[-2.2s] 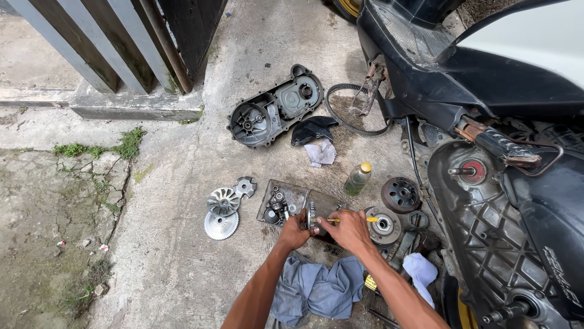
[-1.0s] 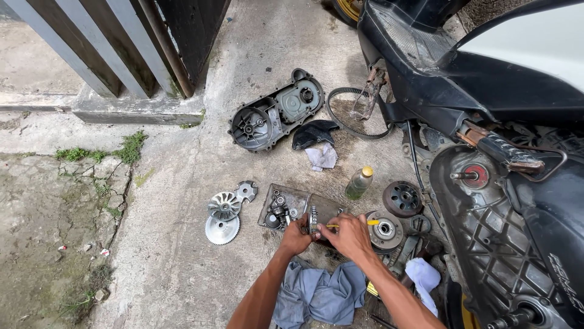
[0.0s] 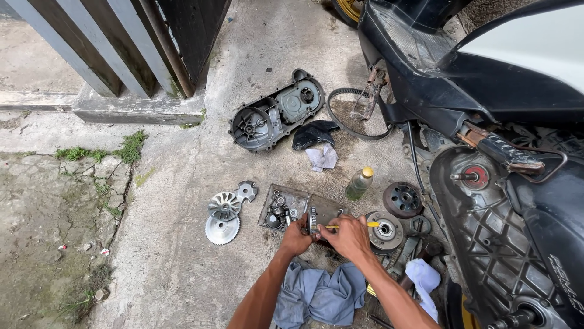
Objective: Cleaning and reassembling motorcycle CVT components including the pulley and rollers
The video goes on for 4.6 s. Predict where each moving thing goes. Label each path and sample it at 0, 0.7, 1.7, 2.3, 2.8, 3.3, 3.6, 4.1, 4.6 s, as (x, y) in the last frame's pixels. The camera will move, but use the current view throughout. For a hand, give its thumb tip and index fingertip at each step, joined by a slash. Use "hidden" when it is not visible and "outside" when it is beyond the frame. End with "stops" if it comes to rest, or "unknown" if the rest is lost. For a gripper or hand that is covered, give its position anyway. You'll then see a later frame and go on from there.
yellow-handled cleaning brush: (348, 226) (358, 219) (347, 227) stops
left hand: (322, 234)/(311, 218) (320, 235)/(308, 219) (319, 233)/(305, 212) (320, 234)/(311, 206) (319, 234)/(311, 208) (319, 233)/(311, 207) (319, 234)/(312, 208) (319, 235)/(312, 208) (305, 215)/(311, 209)

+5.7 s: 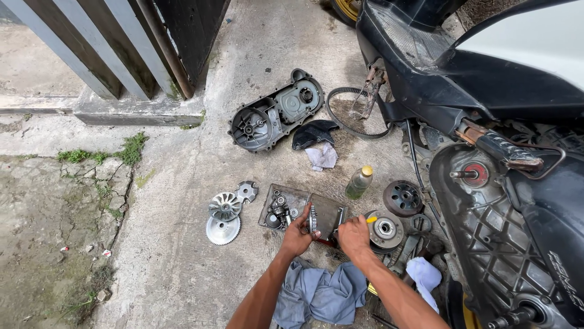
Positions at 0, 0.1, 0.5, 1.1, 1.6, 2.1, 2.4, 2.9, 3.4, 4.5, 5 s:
right hand: (339, 231)/(347, 232) (337, 228)/(348, 228) (329, 223)/(337, 227) (324, 224)/(332, 228) (323, 225)/(331, 229) (328, 225)/(334, 228) (325, 227)/(333, 230) (326, 225)/(333, 227) (325, 228)/(332, 231) stops

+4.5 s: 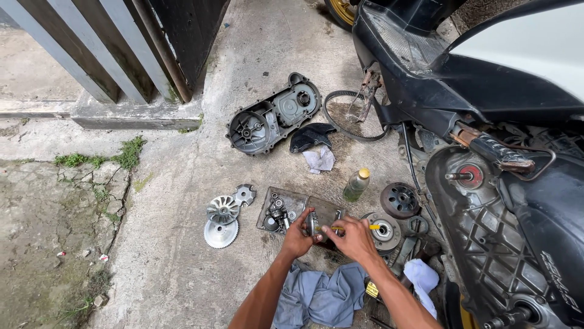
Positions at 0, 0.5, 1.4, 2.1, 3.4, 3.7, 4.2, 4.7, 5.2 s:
left hand: (316, 224)/(315, 208) (322, 236)/(316, 208) stops

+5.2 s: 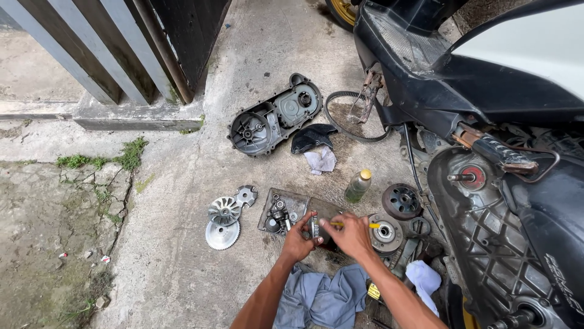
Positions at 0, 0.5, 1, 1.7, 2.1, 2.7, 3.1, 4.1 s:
right hand: (325, 222)/(333, 227) (325, 226)/(335, 231) (324, 227)/(334, 232) (321, 225)/(332, 231) (321, 225)/(332, 231) (318, 228)/(329, 233) (318, 229)/(330, 235) (339, 233)/(346, 233)

